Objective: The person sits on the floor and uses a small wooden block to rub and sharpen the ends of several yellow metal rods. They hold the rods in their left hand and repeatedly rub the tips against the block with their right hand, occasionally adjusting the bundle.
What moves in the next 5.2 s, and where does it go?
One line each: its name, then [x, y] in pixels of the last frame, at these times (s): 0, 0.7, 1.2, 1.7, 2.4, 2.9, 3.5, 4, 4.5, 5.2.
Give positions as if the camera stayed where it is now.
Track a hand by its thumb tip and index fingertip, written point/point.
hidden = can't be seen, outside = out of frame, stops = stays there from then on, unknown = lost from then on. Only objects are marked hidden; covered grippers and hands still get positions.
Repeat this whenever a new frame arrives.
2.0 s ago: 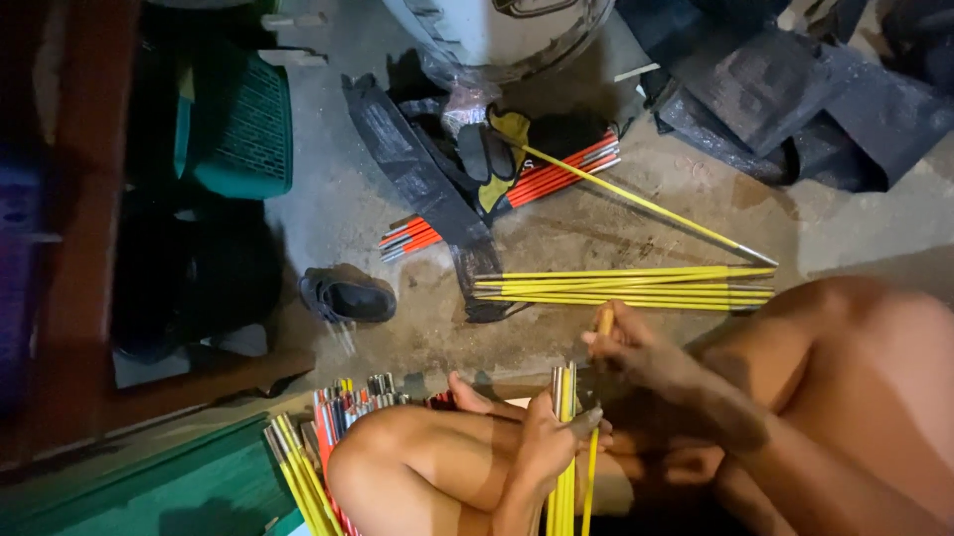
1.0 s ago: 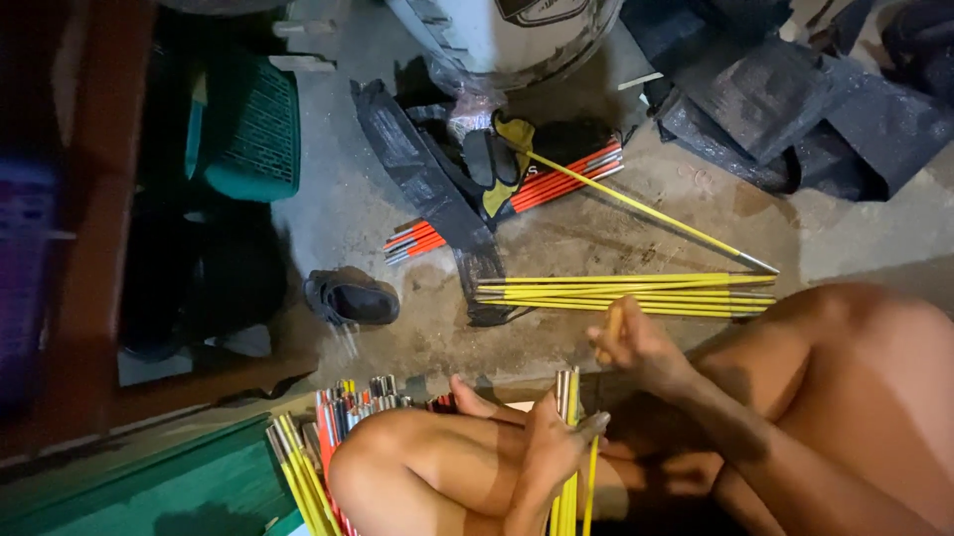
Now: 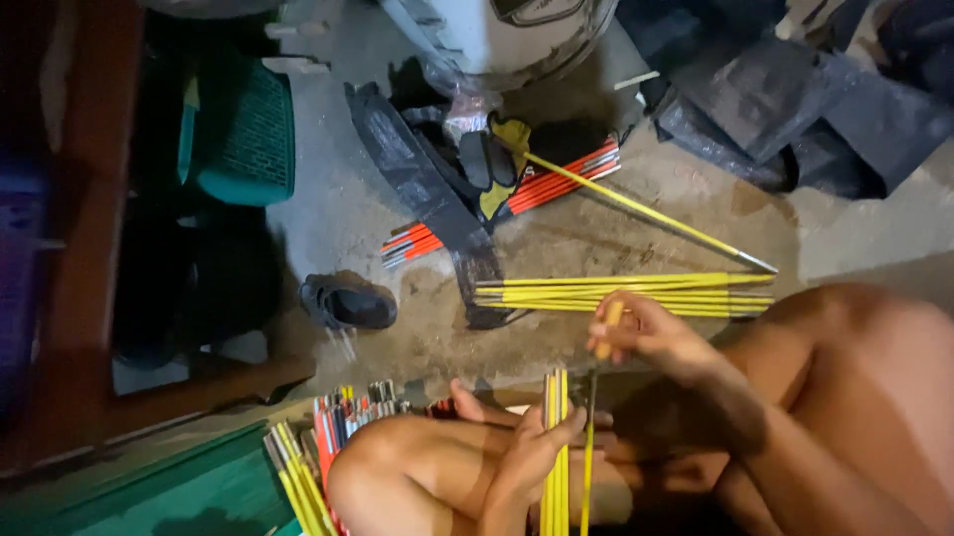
bundle of yellow metal rods: [559, 476] outside [450, 437] [431, 459] outside [360, 471] [335, 471] [340, 493] [508, 454] [530, 477]
small wooden-handled tool: [608, 331] [631, 295] [633, 293] [632, 287] [633, 284] hidden hidden [644, 327] [639, 328] [599, 307]
left hand: [586, 407]/[577, 407] [387, 519]/[404, 458] [537, 497]/[506, 477] [506, 475]/[475, 455] outside [418, 457]/[407, 451] [386, 462]/[395, 436] [451, 463]/[456, 458] [533, 396]/[515, 390] [571, 442]/[553, 440]
right hand: [606, 323]/[613, 314] [614, 296]/[623, 292] [616, 290]/[622, 289] [615, 286]/[622, 281] [616, 283]/[625, 276] [787, 273]/[783, 264] [845, 258]/[811, 234] [660, 301]/[635, 273] [654, 279]/[640, 309] [591, 330]/[594, 278]

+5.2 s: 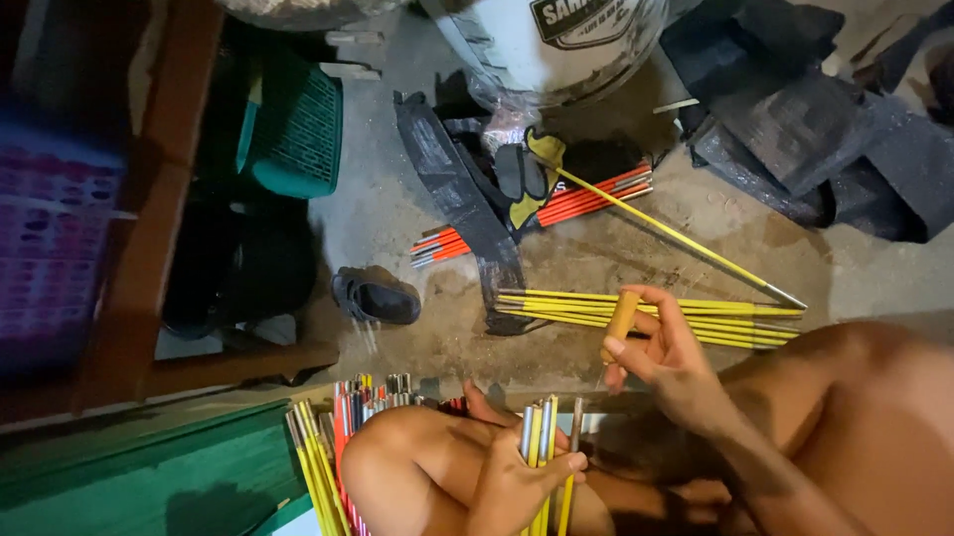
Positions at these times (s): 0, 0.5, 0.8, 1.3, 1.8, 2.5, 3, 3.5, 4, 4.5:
small wooden-handled tool: [620, 325] [612, 332] [595, 349] [603, 341] [606, 335] [601, 338] [600, 332] [604, 330] [615, 329] [646, 295]
left hand: [582, 454]/[565, 450] [589, 453]/[570, 448] [588, 452]/[570, 448] [589, 447]/[568, 443] [593, 451]/[571, 446] [603, 456]/[581, 445] [603, 457]/[577, 446] [595, 454]/[571, 445] [585, 445]/[569, 441] [588, 437]/[572, 436]
right hand: [610, 346]/[618, 296] [602, 355]/[615, 319] [592, 376]/[597, 331] [593, 364]/[601, 319] [592, 361]/[595, 309] [587, 360]/[591, 314] [588, 359]/[583, 312] [598, 351]/[594, 310] [605, 350]/[601, 302] [632, 314]/[633, 273]

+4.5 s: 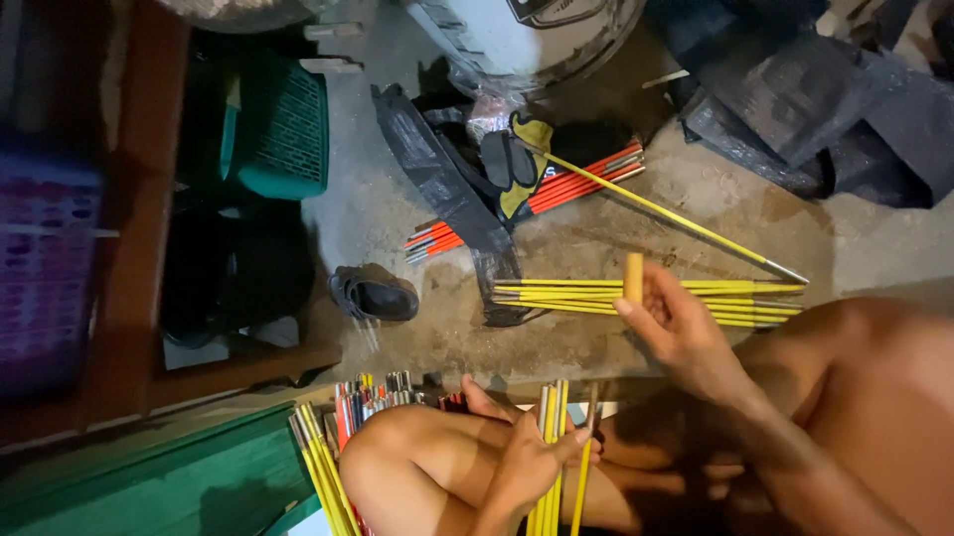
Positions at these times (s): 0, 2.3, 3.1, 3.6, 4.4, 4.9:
bundle of yellow metal rods: [550, 476] hidden [540, 400] [502, 421] [394, 462] [386, 503]
small wooden-handled tool: [634, 283] [621, 336] [603, 453] [503, 474] outside outside
right hand: [620, 303]/[620, 261] [599, 347]/[589, 326] [533, 510]/[535, 466] [448, 528]/[450, 488] outside outside

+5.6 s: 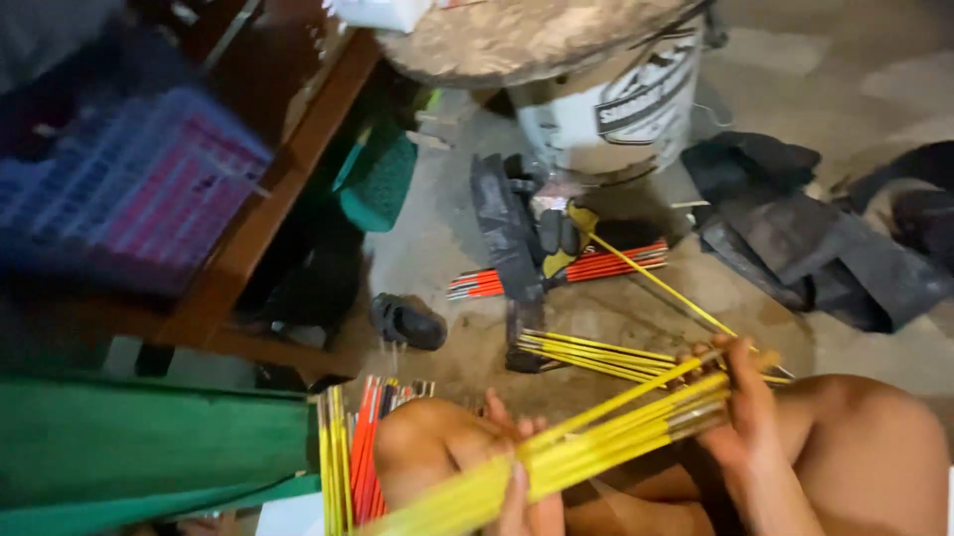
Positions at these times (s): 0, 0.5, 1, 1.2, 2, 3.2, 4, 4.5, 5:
bundle of yellow metal rods: [559, 459] [566, 464] [552, 528] [557, 518] [551, 474] [559, 466] [562, 471] stops
small wooden-handled tool: [757, 365] [598, 344] [608, 346] [614, 349] [672, 340] [607, 356] [611, 361] [607, 370] [617, 362]
right hand: [735, 339]/[713, 344] [579, 331]/[565, 340] [586, 344]/[572, 354] [583, 354]/[572, 371] [641, 331]/[637, 349] [591, 376]/[589, 344] [596, 366]/[606, 363] [594, 380]/[599, 371] [602, 378]/[599, 357]

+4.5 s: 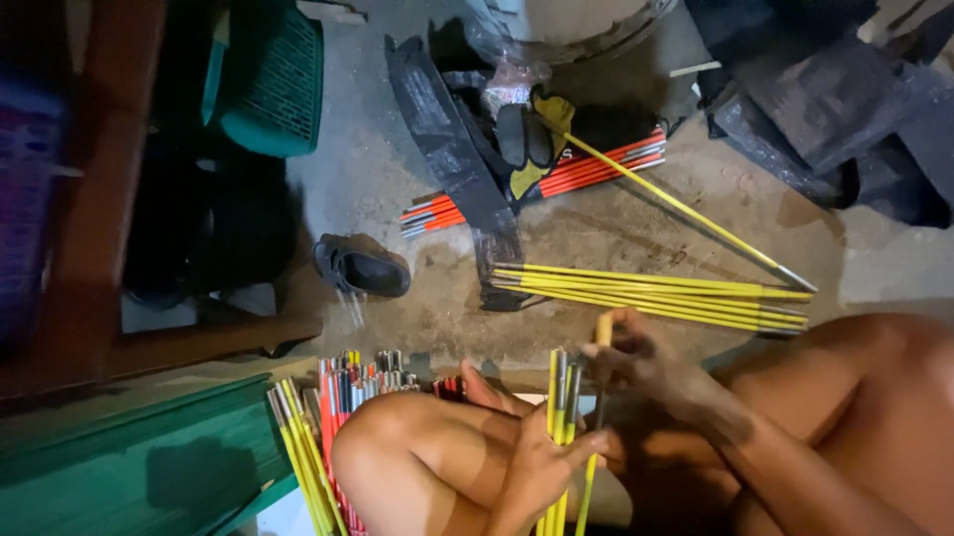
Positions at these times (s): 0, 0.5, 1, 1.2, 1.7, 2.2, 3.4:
small wooden-handled tool: [602, 338] [616, 336] [627, 334] [613, 349] [610, 348] [618, 347] [620, 349]
right hand: [587, 354]/[592, 337] [598, 360]/[592, 330] [602, 342]/[611, 337] [598, 355]/[602, 352] [588, 379]/[601, 351] [601, 378]/[608, 355] [607, 365]/[622, 351]

